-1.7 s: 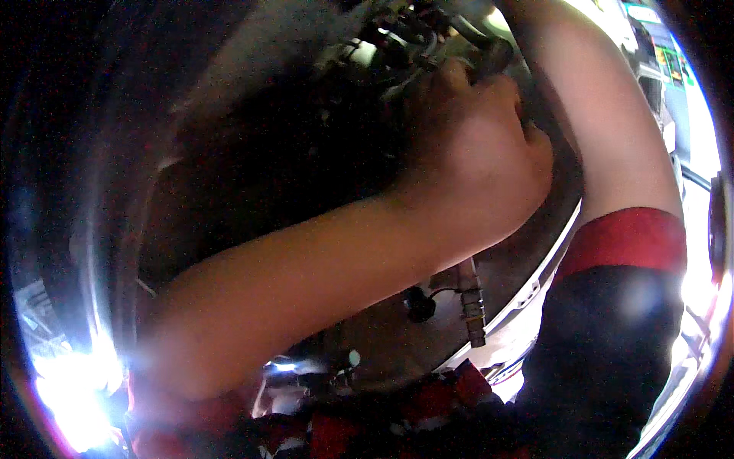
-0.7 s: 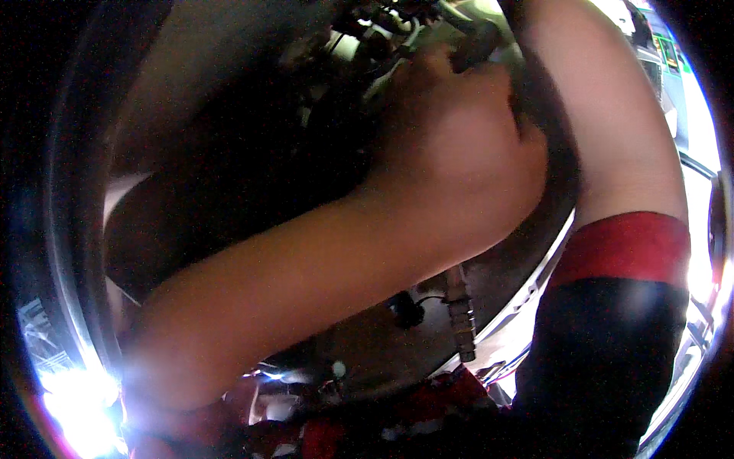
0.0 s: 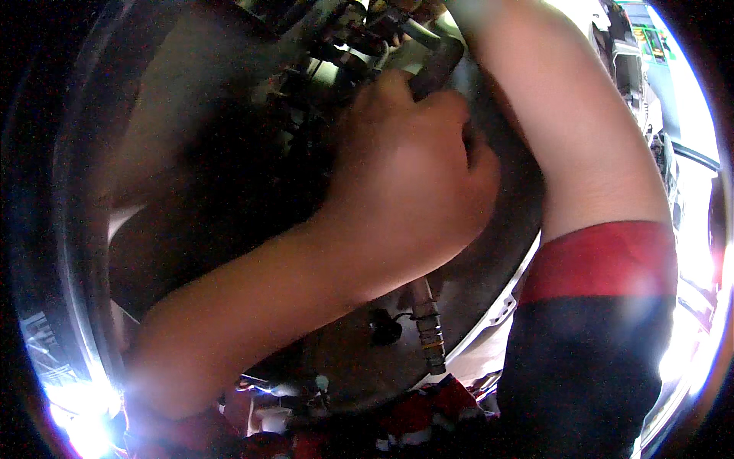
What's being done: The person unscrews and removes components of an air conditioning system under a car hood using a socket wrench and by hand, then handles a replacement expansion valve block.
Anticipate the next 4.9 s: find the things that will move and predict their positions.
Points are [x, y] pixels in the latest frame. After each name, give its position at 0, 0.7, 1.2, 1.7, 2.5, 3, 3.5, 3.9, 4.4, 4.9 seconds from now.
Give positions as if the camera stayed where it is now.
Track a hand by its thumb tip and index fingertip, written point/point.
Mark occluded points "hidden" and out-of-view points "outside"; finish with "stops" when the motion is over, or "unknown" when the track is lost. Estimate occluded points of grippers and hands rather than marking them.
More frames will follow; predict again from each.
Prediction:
air conditioning hose with metal fitting: [437, 67] [469, 78] [468, 77] [464, 76] [468, 76] stops
left hand: [471, 144]/[447, 134] [502, 145]/[474, 133] [500, 144]/[473, 133] [501, 141]/[472, 128] [500, 146]/[477, 134] [501, 141]/[474, 130] [502, 143]/[475, 131] [501, 142]/[473, 128] [501, 147]/[477, 131] [503, 140]/[473, 129]
right hand: [465, 52]/[463, 63] [430, 21]/[430, 33] [415, 19]/[416, 31] [394, 17]/[396, 32] [390, 19]/[390, 34] [395, 19]/[394, 33] [395, 20]/[393, 33] [397, 22]/[395, 35] stops

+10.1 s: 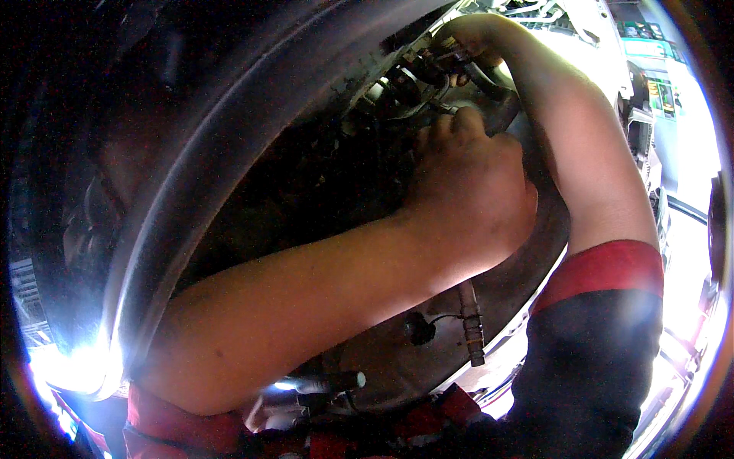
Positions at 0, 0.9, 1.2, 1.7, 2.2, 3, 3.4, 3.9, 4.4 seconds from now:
right hand: [436, 35]/[434, 49] [446, 44]/[444, 46] [449, 45]/[444, 44] [459, 49]/[444, 46] [465, 52]/[439, 50] [445, 48]/[427, 53] [440, 48]/[428, 54] [449, 52]/[438, 56] [445, 56]/[435, 60]

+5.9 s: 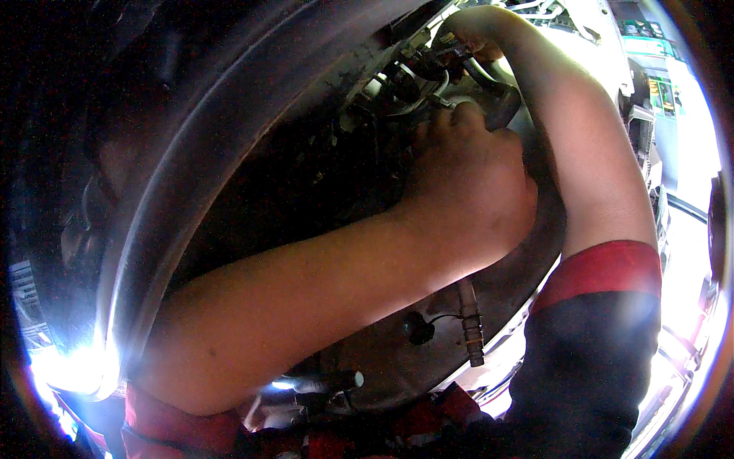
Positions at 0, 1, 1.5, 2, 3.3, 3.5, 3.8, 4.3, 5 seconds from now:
long silver bolt: hidden hidden hidden hidden [481, 74] [488, 78] [481, 75] [500, 83] [535, 101]
small dark hex wrench: hidden hidden hidden hidden [511, 100] hidden hidden hidden [569, 101]
air conditioning hose with metal fitting: [502, 108] [504, 108] [507, 108] [504, 109] [526, 146] stops
left hand: [516, 180]/[495, 162] [517, 179]/[496, 159] [515, 179]/[497, 158] [516, 178]/[495, 158] [458, 59]/[457, 54] [468, 66]/[466, 76] [471, 75]/[471, 83] [480, 84]/[486, 97] [513, 104]/[513, 85]
right hand: [439, 56]/[432, 59] [438, 58]/[433, 59] [441, 61]/[436, 60] [447, 58]/[443, 57] [511, 109]/[516, 90] [512, 110]/[517, 91] [513, 91]/[520, 44] [590, 116]/[568, 82] [568, 124]/[548, 89]

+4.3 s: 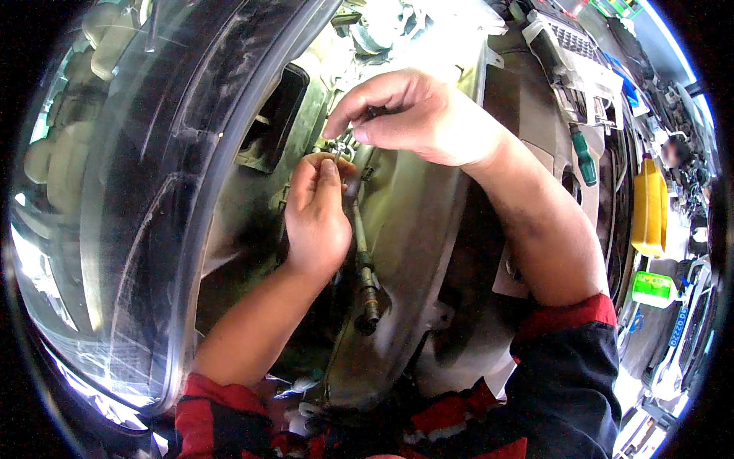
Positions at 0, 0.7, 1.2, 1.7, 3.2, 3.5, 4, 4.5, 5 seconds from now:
long silver bolt: [336, 151] [333, 156] [333, 175] [331, 185] hidden hidden hidden hidden hidden
small dark hex wrench: hidden [349, 136] [346, 142] [340, 164] hidden hidden hidden [373, 186] [406, 196]
air conditioning hose with metal fitting: [352, 187] [352, 187] [352, 187] [352, 187] [352, 187] [352, 187] [352, 187] [352, 156] [344, 164]
left hand: [329, 160]/[344, 162] [330, 166]/[326, 154] [331, 214]/[323, 179] [319, 200]/[329, 190] [255, 352]/[254, 342] [340, 203]/[323, 155] [375, 186]/[371, 175] [386, 186]/[381, 187] [411, 203]/[398, 200]
right hand: [359, 135]/[329, 133] [346, 156]/[334, 143] [347, 162]/[333, 154] [344, 184]/[324, 179] [370, 145]/[365, 149] [360, 144]/[350, 139] [365, 172]/[360, 163] [360, 119]/[368, 108] [366, 108]/[382, 74]

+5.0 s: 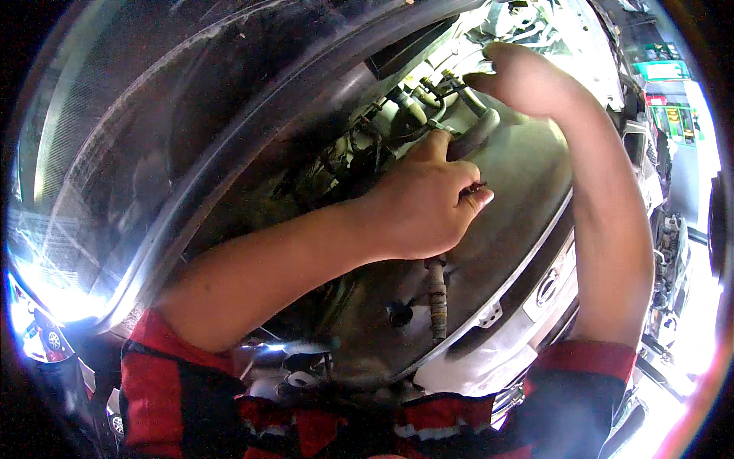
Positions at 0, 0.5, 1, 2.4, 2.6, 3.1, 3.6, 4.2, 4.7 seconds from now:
silver expansion valve block: hidden hidden hidden hidden hidden hidden [550, 142] [514, 151] [505, 123]
small dark hex wrench: [475, 187] [479, 197] [479, 196] hidden hidden [452, 178] [442, 171] [430, 172] hidden
air conditioning hose with metal fitting: [474, 137] [457, 142] [456, 141] [461, 137] [463, 137] [477, 129] [454, 231] [478, 137] [508, 198]
left hand: [479, 197]/[463, 186] [476, 206]/[462, 190] [477, 205]/[464, 192] [481, 202]/[468, 186] [476, 202]/[465, 187] [460, 187]/[443, 184] [454, 181]/[436, 182] [437, 172]/[437, 161] [441, 190]/[432, 163]
right hand: [466, 83]/[490, 63] [395, 97]/[398, 70] [395, 90]/[392, 71] [415, 77]/[431, 75] [413, 62]/[428, 58] [447, 55]/[468, 63] [508, 156]/[560, 132] [489, 183]/[552, 107] [486, 163]/[542, 105]

